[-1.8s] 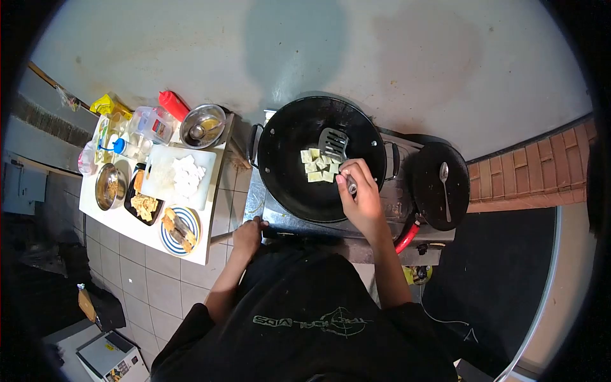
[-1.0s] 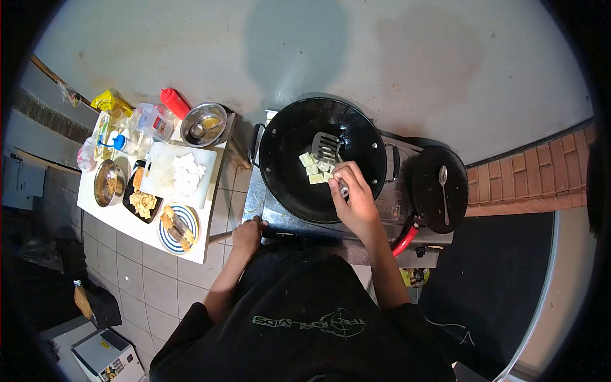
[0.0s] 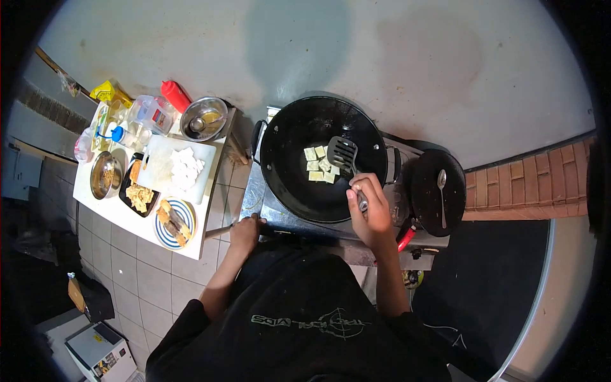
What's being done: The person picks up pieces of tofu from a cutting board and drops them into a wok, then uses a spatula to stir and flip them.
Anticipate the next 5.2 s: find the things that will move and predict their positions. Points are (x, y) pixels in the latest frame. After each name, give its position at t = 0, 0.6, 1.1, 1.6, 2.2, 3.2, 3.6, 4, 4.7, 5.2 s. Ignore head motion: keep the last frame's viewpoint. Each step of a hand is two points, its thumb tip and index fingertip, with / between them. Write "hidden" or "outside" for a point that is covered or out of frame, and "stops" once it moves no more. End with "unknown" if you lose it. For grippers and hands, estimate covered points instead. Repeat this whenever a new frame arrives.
slotted spatula: (349, 167) (349, 172) (359, 169) (355, 176) (363, 178) (364, 164) (365, 163) (350, 166) (354, 163) (355, 164)
right hand: (350, 189)/(356, 186) (346, 195)/(353, 193) (356, 193)/(362, 189) (351, 202)/(358, 197) (364, 201)/(368, 198) (362, 185)/(365, 183) (364, 184)/(367, 183) (349, 187)/(354, 186) (352, 183)/(356, 182) (350, 183)/(355, 182)

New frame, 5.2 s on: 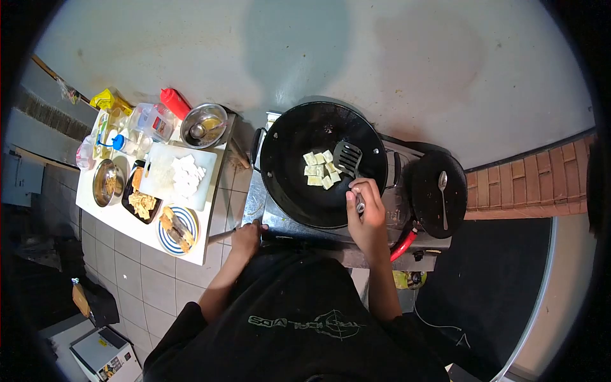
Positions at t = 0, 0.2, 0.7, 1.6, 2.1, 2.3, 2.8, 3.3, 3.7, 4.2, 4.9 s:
slotted spatula: (354, 171) (353, 174) (352, 174) (345, 177) (355, 176) (352, 175) (351, 175) (345, 178) (350, 178) (345, 181) (342, 184)
right hand: (350, 190)/(355, 190) (346, 193)/(352, 191) (353, 191)/(357, 190) (346, 199)/(352, 198) (354, 192)/(360, 191) (361, 188)/(362, 191) (365, 195)/(367, 195) (346, 204)/(352, 203) (354, 198)/(358, 198) (363, 194)/(361, 196) (354, 201)/(357, 202)

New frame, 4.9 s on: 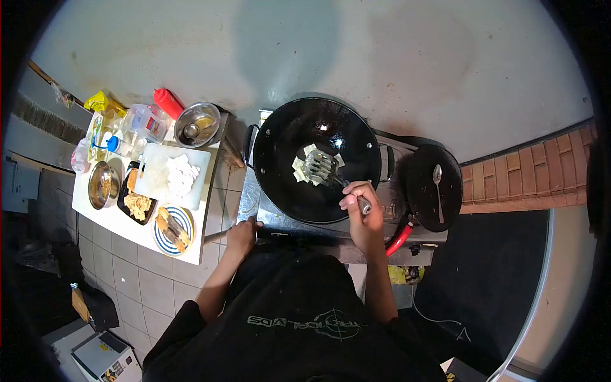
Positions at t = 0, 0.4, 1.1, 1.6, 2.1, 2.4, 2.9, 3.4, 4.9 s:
slotted spatula: (335, 178) (331, 177) (328, 183) (329, 181) (328, 179) (334, 178) (361, 160) (351, 163) (331, 155)
right hand: (348, 195)/(350, 195) (343, 192)/(345, 193) (340, 205)/(344, 205) (338, 202)/(343, 201) (333, 200)/(338, 200) (340, 196)/(343, 197) (364, 175)/(367, 175) (353, 170)/(357, 169) (328, 174)/(335, 170)

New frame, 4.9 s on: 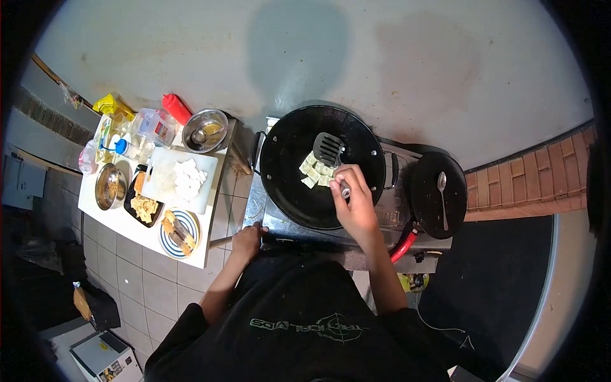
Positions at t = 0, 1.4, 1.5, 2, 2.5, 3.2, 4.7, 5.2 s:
slotted spatula: (335, 161) (353, 168) (352, 166) (352, 165) (376, 175) (342, 166) (367, 181) (370, 179)
right hand: (332, 180)/(339, 177) (348, 194)/(353, 189) (347, 193)/(353, 188) (347, 190)/(352, 184) (372, 199)/(379, 193) (340, 186)/(347, 182) (368, 184)/(377, 183) (373, 166)/(379, 171)

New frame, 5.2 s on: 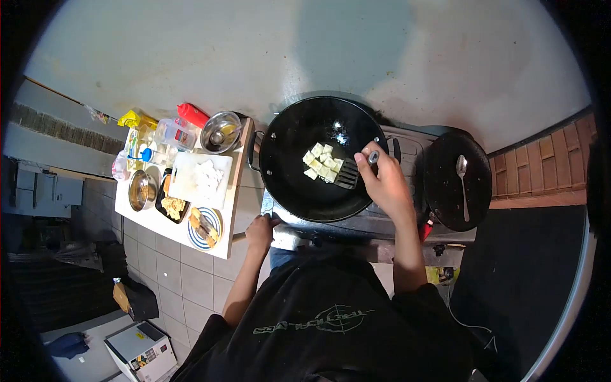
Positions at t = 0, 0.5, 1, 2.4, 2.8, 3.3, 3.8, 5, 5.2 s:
slotted spatula: (356, 169) (350, 176) (346, 173) (355, 177) (341, 183) (328, 192) (343, 178) (322, 175) (327, 175)
right hand: (358, 155)/(367, 160) (357, 166)/(362, 180) (354, 185)/(357, 189) (356, 203)/(362, 205) (344, 208)/(349, 208) (336, 215)/(341, 215) (344, 195)/(348, 198) (330, 185)/(334, 189) (330, 187)/(335, 189)

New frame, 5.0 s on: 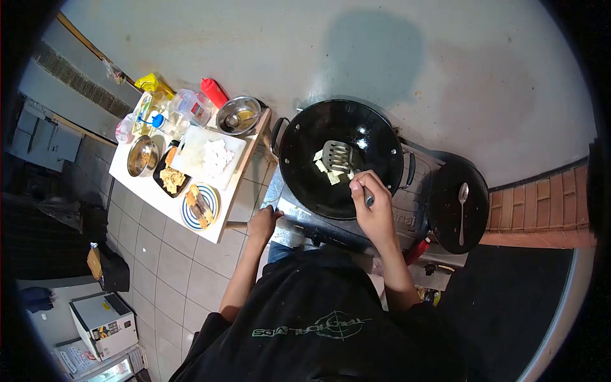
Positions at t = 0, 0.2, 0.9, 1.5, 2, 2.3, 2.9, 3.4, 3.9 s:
slotted spatula: (348, 169) (353, 170) (347, 175) (341, 190) (362, 192) (373, 187) (355, 166) (343, 155) (355, 157)
bunch of tofu cubes: (331, 165) (335, 167) (339, 168) (340, 167) (344, 170) (345, 169) (335, 166) stops
left hand: (282, 211)/(271, 213) (282, 211)/(270, 213) (282, 211)/(271, 213) (281, 210)/(270, 213) (281, 210)/(270, 211) (282, 209)/(270, 211) (290, 226)/(279, 210) (296, 239)/(281, 214) (295, 240)/(281, 216)
right hand: (354, 180)/(357, 185) (354, 181)/(357, 185) (347, 190)/(351, 193) (336, 230)/(344, 229) (351, 224)/(359, 224) (363, 209)/(372, 211) (354, 170)/(360, 171) (355, 162)/(358, 164) (358, 166)/(363, 167)

